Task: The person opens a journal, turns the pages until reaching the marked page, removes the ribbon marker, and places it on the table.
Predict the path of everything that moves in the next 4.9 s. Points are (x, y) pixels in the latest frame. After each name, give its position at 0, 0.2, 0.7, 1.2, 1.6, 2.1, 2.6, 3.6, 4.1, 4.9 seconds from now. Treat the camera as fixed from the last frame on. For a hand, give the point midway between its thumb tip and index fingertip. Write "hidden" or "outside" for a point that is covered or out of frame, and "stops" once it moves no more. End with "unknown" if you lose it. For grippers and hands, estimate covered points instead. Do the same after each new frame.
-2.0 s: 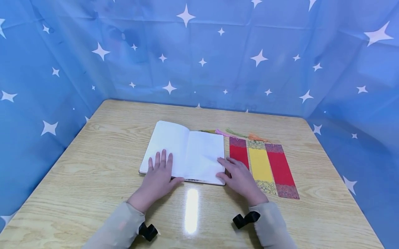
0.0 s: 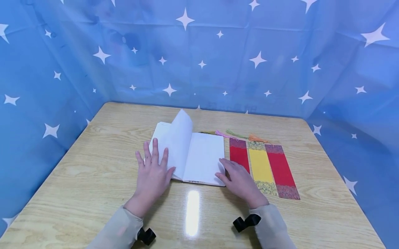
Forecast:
left hand: (175, 159) (173, 162) (176, 164) (178, 168) (179, 169) (181, 168) (185, 167) (189, 162) (181, 161) (177, 164)

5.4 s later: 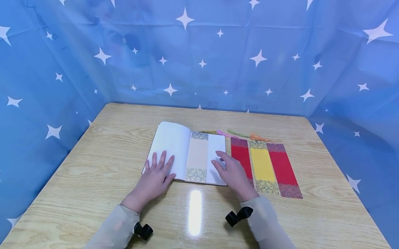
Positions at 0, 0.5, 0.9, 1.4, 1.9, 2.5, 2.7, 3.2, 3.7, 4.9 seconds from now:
cream bookmark with patterned ends: (198, 157) (198, 157) (198, 157) (197, 157) (197, 157) (197, 157) (199, 156) (205, 155) (212, 151) (245, 151)
right hand: (219, 158) (216, 156) (213, 153) (212, 154) (209, 156) (210, 155) (210, 155) (216, 149) (224, 143) (258, 144)

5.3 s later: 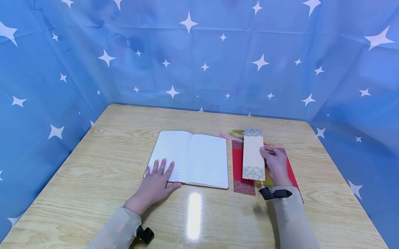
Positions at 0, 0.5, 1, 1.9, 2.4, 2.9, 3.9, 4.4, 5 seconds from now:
brown journal with white pages: hidden (189, 158) hidden hidden (189, 158) (189, 158) (190, 158) (194, 157) (206, 156)
cream bookmark with patterned ends: (253, 154) (262, 158) (270, 162) (288, 166) (299, 172) (307, 174) (309, 179) stops
right hand: (266, 148) (275, 151) (284, 155) (300, 160) (310, 164) (317, 167) (323, 171) (300, 158) (270, 158)

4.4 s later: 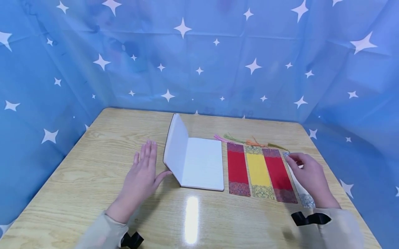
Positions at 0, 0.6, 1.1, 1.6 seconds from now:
brown journal with white pages: (190, 159) (201, 158) (204, 161) (204, 163)
left hand: (167, 158) (191, 167) (198, 185) unknown
right hand: (293, 158) (264, 158) (234, 167) (220, 175)

